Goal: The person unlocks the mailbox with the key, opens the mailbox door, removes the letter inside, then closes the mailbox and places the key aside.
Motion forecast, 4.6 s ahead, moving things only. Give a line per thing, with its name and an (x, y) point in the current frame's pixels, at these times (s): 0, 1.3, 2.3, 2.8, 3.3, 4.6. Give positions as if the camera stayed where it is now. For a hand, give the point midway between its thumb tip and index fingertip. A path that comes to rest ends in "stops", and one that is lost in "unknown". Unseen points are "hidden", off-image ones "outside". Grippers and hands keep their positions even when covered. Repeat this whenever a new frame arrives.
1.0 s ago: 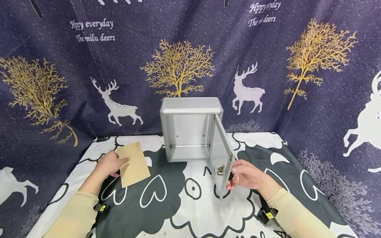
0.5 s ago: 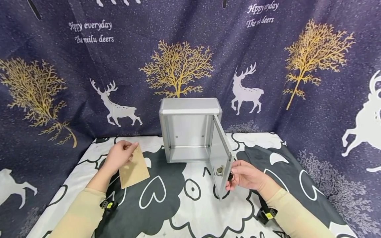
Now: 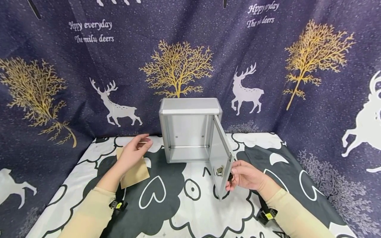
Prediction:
silver mailbox door with red characters: (220, 157) (220, 158) (216, 156) (211, 156) (204, 153) (192, 143)
black-headed keys: (230, 177) (230, 177) (223, 175) (216, 176) (205, 174) (179, 159)
left hand: (148, 139) (164, 140) stops
right hand: (228, 175) (227, 175) (220, 176) (214, 176) (204, 175) (179, 160)

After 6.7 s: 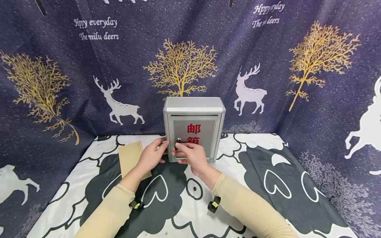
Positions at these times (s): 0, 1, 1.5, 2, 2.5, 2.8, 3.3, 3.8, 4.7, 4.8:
black-headed keys: (177, 145) (179, 142) (179, 142) (178, 143) (178, 143) (178, 143) (178, 144) (177, 148) (181, 155) (182, 156)
right hand: (174, 145) (175, 146) (176, 147) (177, 147) (178, 147) (177, 148) (177, 148) (176, 152) (179, 157) (180, 157)

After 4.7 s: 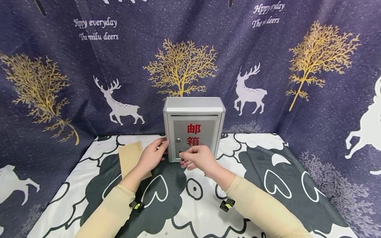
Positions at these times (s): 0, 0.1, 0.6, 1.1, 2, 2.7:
black-headed keys: (181, 155) (182, 156) (185, 163) (184, 172) (185, 176) (188, 176)
right hand: (179, 157) (180, 157) (183, 163) (182, 173) (185, 175) (189, 178)

